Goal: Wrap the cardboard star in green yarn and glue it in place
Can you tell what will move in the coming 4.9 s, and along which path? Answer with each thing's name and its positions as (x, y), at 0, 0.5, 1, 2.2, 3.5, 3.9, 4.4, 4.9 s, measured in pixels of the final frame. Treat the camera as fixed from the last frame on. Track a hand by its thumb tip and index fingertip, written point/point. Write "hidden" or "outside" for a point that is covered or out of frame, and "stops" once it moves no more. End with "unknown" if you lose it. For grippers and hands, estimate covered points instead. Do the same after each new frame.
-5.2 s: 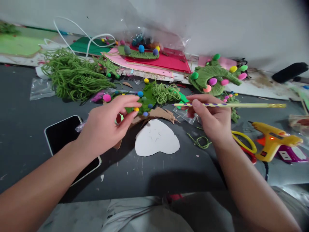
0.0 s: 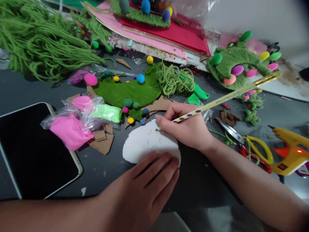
yellow pencil with purple dots: (215, 104) (211, 103) (212, 103) (208, 111) (209, 103) (209, 103) (216, 107) (210, 108)

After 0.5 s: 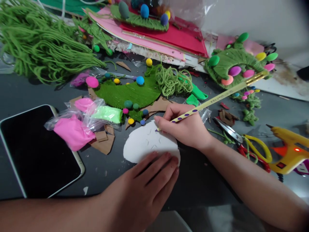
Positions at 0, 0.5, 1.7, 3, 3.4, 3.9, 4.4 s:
yellow pencil with purple dots: (209, 104) (210, 103) (206, 111) (207, 104) (206, 103) (213, 108) (208, 108)

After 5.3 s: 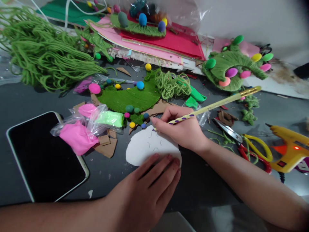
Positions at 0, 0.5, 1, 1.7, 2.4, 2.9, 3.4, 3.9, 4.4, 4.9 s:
yellow pencil with purple dots: (205, 110) (206, 110) (206, 111) (209, 110) (212, 109) (212, 109) (212, 110) (216, 111) (215, 111) (219, 109)
left hand: (167, 196)/(181, 170) (168, 199)/(181, 171) (168, 199)/(181, 171) (167, 201)/(181, 172) (167, 202)/(181, 172) (167, 202)/(180, 172) (167, 202)/(181, 172) (167, 201)/(181, 171) (167, 203)/(182, 171) (167, 206)/(180, 171)
right hand: (151, 120)/(163, 127) (151, 119)/(162, 128) (152, 120)/(163, 128) (154, 119)/(165, 127) (157, 119)/(168, 128) (157, 119)/(168, 128) (158, 119)/(168, 128) (157, 118)/(168, 128) (160, 125)/(174, 133) (162, 126)/(174, 132)

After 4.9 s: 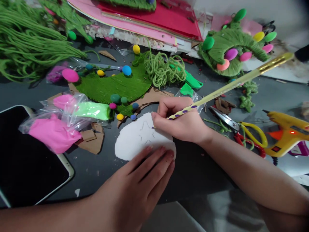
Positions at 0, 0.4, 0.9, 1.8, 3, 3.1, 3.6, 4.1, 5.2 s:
yellow pencil with purple dots: (216, 93) (221, 103) (209, 105) (196, 84) (198, 84) (197, 84) (209, 101) (211, 94) (191, 143)
white cardboard cutout: (145, 138) (139, 134) (134, 141) (134, 140) (134, 140) (134, 140) (134, 140) (139, 139) (148, 143)
left hand: (162, 197)/(174, 163) (159, 193)/(167, 167) (160, 193)/(176, 171) (162, 199)/(174, 167) (161, 197)/(174, 167) (161, 198)/(174, 167) (163, 201)/(174, 167) (162, 196)/(173, 167) (159, 200)/(172, 184)
right hand: (153, 116)/(166, 123) (147, 119)/(162, 122) (137, 130)/(157, 131) (140, 129)/(160, 128) (144, 127)/(160, 129) (144, 127)/(161, 129) (140, 134)/(157, 132) (149, 135)/(165, 136) (154, 140)/(144, 127)

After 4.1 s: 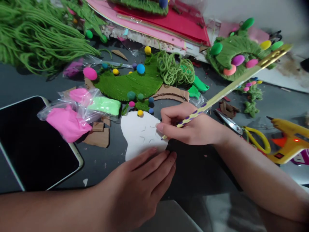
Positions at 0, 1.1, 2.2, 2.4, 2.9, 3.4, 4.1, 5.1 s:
yellow pencil with purple dots: (220, 96) (198, 142) (226, 116) (227, 119) (225, 121) (226, 120) (225, 120) (249, 112)
white cardboard cutout: (144, 136) (154, 140) (152, 129) stops
left hand: (165, 193)/(176, 166) (162, 196)/(176, 182) (166, 205)/(173, 165) (165, 200)/(173, 164) stops
right hand: (157, 132)/(172, 134) (162, 137)/(153, 124) (162, 129)/(179, 130) (164, 129)/(179, 133) (163, 130)/(178, 135) (163, 128)/(177, 134) (164, 129)/(178, 136) (190, 100)/(196, 111)

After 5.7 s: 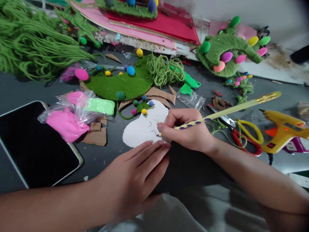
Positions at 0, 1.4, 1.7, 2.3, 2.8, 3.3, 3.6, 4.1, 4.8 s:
yellow pencil with purple dots: (217, 115) (217, 113) (216, 113) (218, 114) (220, 112) (220, 111) (226, 110) (221, 109) (219, 110)
white cardboard cutout: (148, 128) (147, 127) (146, 127) (147, 127) (147, 127) (148, 127) (149, 128) (149, 128) (155, 131)
left hand: (162, 191)/(169, 158) (163, 190)/(169, 157) (163, 191)/(169, 158) (162, 192)/(169, 158) (162, 194)/(169, 160) (163, 193)/(170, 159) (164, 194)/(169, 158) (165, 195)/(170, 158) (166, 194)/(173, 164)
right hand: (157, 127)/(172, 133) (158, 128)/(173, 134) (160, 127)/(175, 134) (160, 127)/(175, 134) (162, 125)/(178, 132) (162, 121)/(177, 129) (162, 109)/(176, 116) (158, 113)/(174, 118) (156, 115)/(169, 119)

